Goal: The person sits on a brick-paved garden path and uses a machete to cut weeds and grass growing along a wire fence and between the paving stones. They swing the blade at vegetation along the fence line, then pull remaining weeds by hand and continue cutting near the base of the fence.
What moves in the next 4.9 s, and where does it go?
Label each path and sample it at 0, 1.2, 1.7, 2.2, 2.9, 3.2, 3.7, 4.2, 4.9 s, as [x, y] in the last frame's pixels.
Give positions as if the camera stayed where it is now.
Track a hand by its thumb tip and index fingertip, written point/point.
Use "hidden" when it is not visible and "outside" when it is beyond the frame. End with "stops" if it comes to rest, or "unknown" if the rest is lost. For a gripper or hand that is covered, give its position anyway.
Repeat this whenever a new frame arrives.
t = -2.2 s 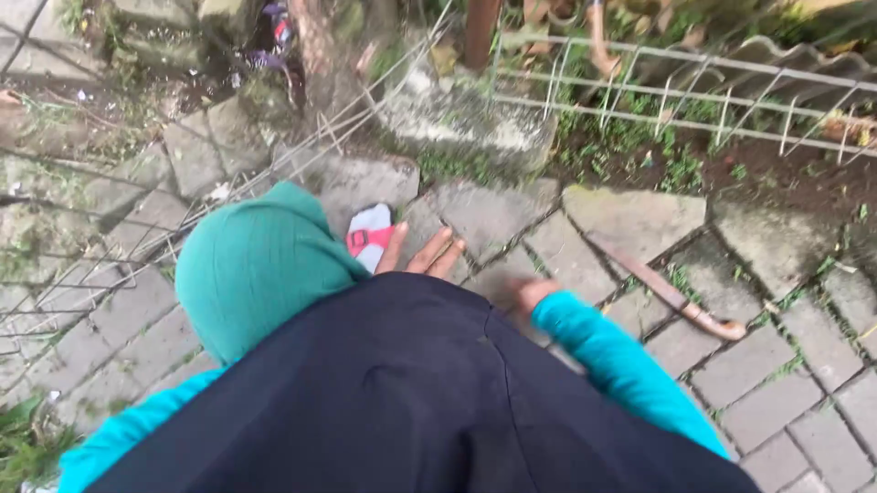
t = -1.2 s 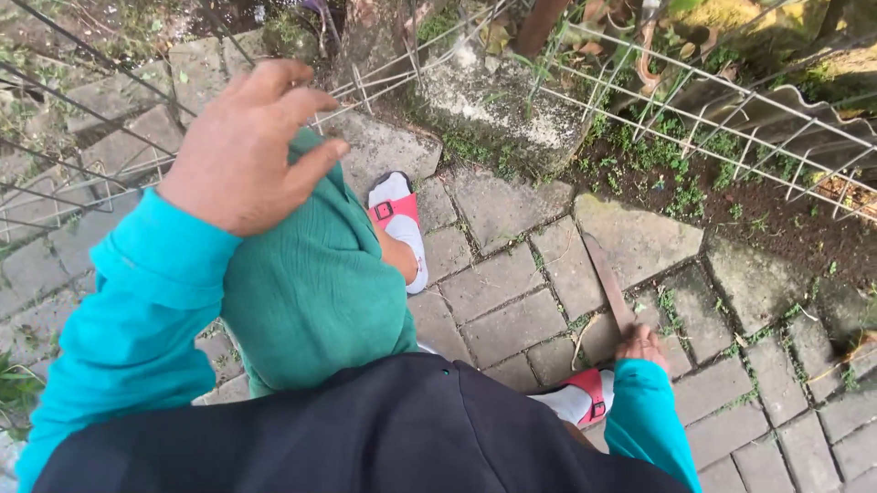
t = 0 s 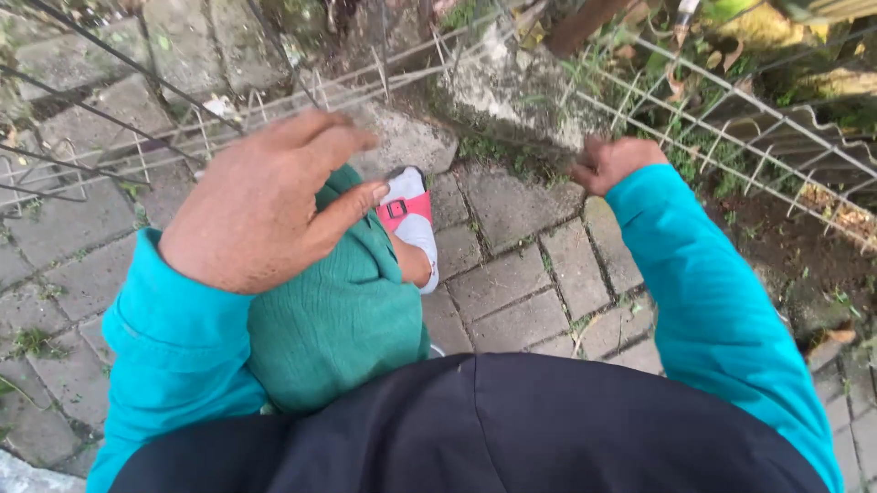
machete with wooden handle: hidden [534, 139] [509, 140] [518, 138] [541, 165] [541, 161] hidden hidden hidden
left hand: [378, 194]/[371, 138] [384, 212]/[378, 162] [391, 218]/[383, 164] [388, 226]/[383, 170] [385, 223]/[381, 167] [388, 231]/[387, 173] [392, 237]/[392, 181] [396, 234]/[397, 175] [402, 232]/[404, 171]
right hand: [571, 173]/[585, 160] [569, 158]/[594, 143] [552, 158]/[575, 136] [557, 164]/[581, 148] [574, 194]/[600, 185] [581, 194]/[602, 178] [609, 206]/[623, 194] [613, 206]/[625, 192] [637, 192]/[640, 180]

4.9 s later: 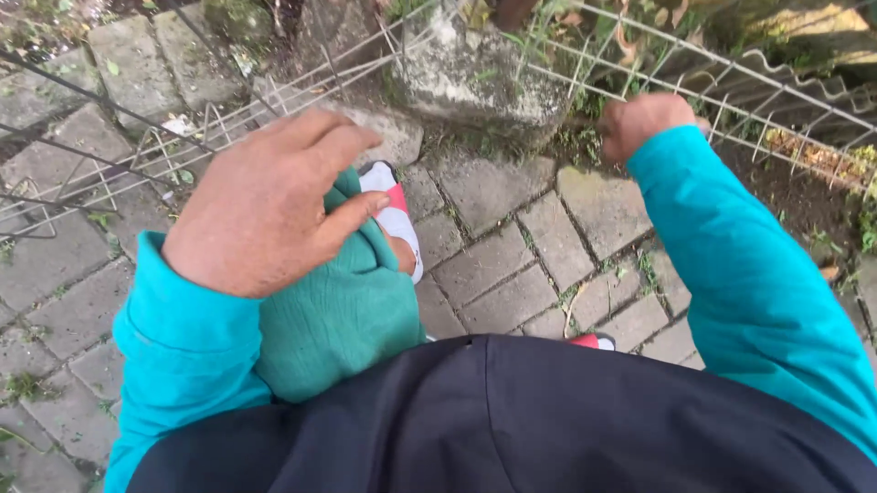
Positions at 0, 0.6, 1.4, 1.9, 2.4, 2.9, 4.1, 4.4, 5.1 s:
machete with wooden handle: hidden hidden hidden [580, 178] [562, 233] [592, 213] [511, 239] [513, 236] [577, 247]
left hand: [379, 201]/[372, 139] [383, 207]/[379, 144] [376, 207]/[375, 142] [387, 205]/[385, 139] [393, 202]/[391, 135] [383, 192]/[382, 126] [397, 194]/[395, 132] [386, 201]/[383, 144] [500, 202]/[504, 194]
right hand: [618, 140]/[620, 128] [594, 141]/[605, 130] [620, 139]/[632, 134] [612, 205]/[623, 199] [572, 262]/[585, 258] [611, 239]/[613, 225] [502, 272]/[512, 273] [505, 272]/[509, 275] [539, 283]/[547, 285]

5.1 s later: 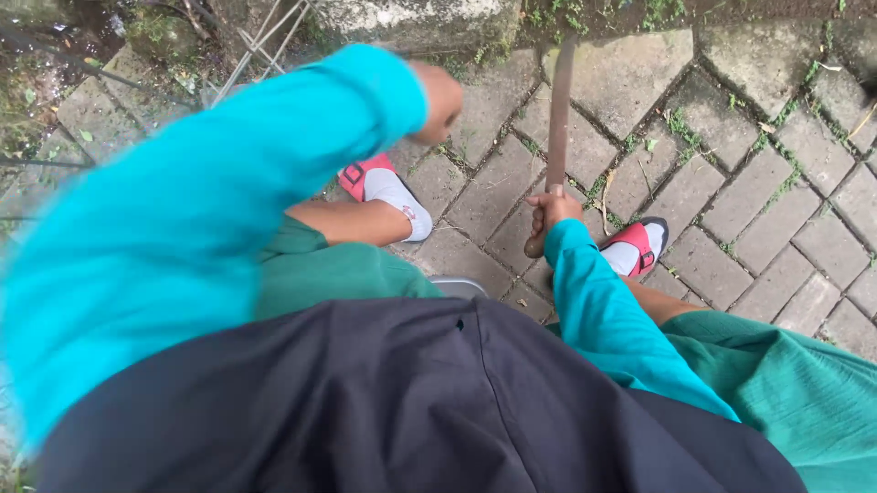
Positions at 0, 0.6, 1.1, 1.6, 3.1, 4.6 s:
machete with wooden handle: [556, 148] [546, 161] [543, 160] [538, 172] [517, 199] [564, 209]
left hand: [429, 141]/[435, 130] [451, 169]/[449, 158] [462, 174]/[467, 142] [500, 175]/[487, 157] [468, 120]/[464, 122] [476, 143]/[475, 143]
right hand: [530, 202]/[540, 201] [526, 205]/[532, 201] [520, 207]/[529, 204] [517, 220]/[523, 217] [501, 235]/[505, 239] [586, 257]/[599, 254]

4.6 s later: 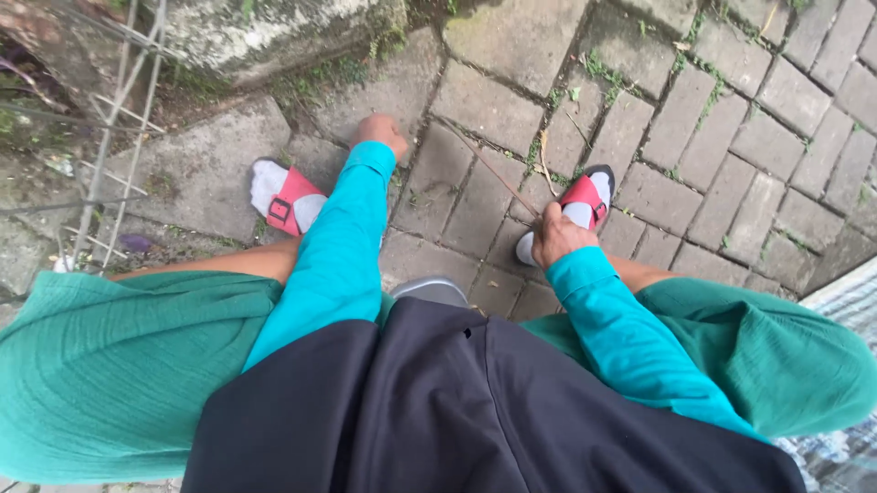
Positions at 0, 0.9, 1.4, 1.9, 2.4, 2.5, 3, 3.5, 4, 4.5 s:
machete with wooden handle: [507, 186] [570, 219] [612, 207] [571, 230] [581, 223] [568, 232] [572, 229] [601, 197] [596, 181] [588, 159]
left hand: [397, 142]/[396, 141] [435, 132]/[424, 135] [440, 136]/[431, 136] [435, 140]/[425, 141] [434, 137]/[426, 136] [433, 138]/[426, 136] [431, 134]/[426, 134] [428, 134]/[426, 133] [420, 132]/[423, 128] [470, 167]/[463, 114]
right hand: [543, 228]/[554, 221] [575, 254]/[573, 256] [595, 255]/[596, 253] [593, 257]/[588, 260] [592, 262]/[586, 264] [588, 263]/[583, 267] [592, 263]/[586, 273] [599, 232]/[594, 243] [597, 203]/[593, 218] [598, 197]/[595, 209]

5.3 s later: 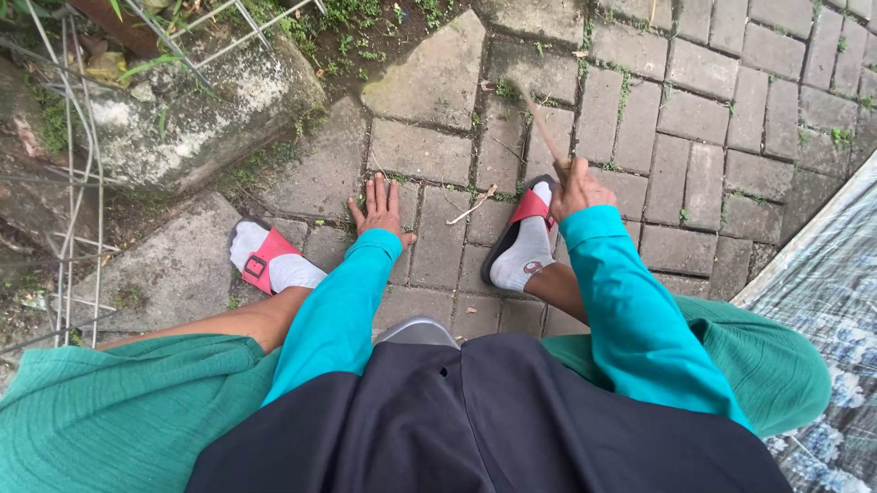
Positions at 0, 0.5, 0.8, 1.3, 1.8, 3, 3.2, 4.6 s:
machete with wooden handle: [551, 142] [545, 155] [551, 155] [556, 154] [559, 142] [556, 170] [560, 165] [535, 181]
left hand: [413, 237]/[392, 177] [413, 237]/[393, 179] [412, 236]/[394, 179] [411, 235]/[393, 177] [409, 234]/[390, 178] [404, 233]/[385, 175] [404, 234]/[383, 175] [405, 218]/[415, 190]
right hand: [557, 184]/[571, 173] [552, 182]/[559, 176] [559, 181]/[566, 168] [564, 183]/[572, 176] [572, 176]/[577, 170] [576, 188]/[572, 193] [577, 188]/[576, 200] [553, 193]/[548, 203]

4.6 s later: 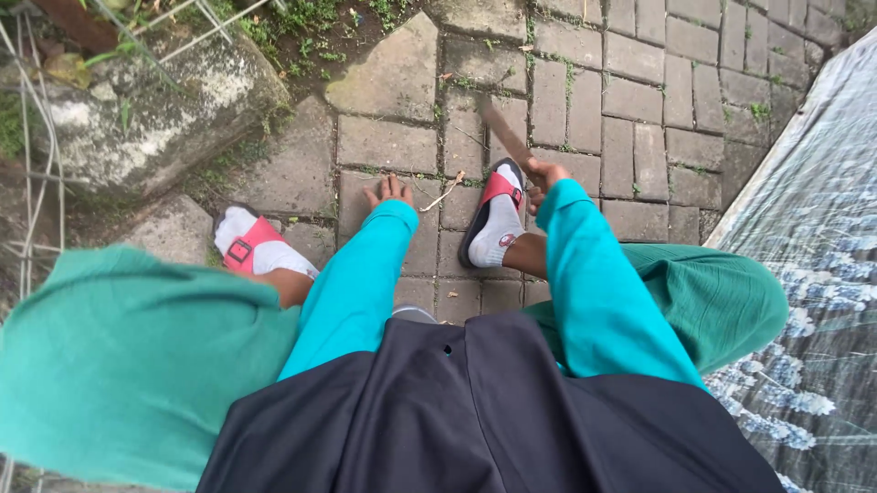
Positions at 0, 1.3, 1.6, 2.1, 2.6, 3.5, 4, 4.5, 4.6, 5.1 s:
machete with wooden handle: [517, 149] [559, 224] [562, 224] [546, 247] [532, 241] [538, 235] [570, 242] [559, 234] [583, 232] [573, 236]
left hand: [398, 205]/[405, 178] [414, 233]/[426, 196] [420, 239]/[430, 201] [418, 235]/[430, 197] [423, 229]/[432, 196] [407, 231]/[416, 190] [400, 229]/[414, 194] stops
right hand: [535, 158]/[532, 168] [569, 260]/[562, 252] [573, 256]/[567, 252] [561, 276]/[558, 273] [559, 285]/[556, 254] [562, 273]/[556, 244] [585, 276]/[581, 250] [589, 269]/[585, 246] [594, 266]/[590, 246] [593, 265]/[594, 248]

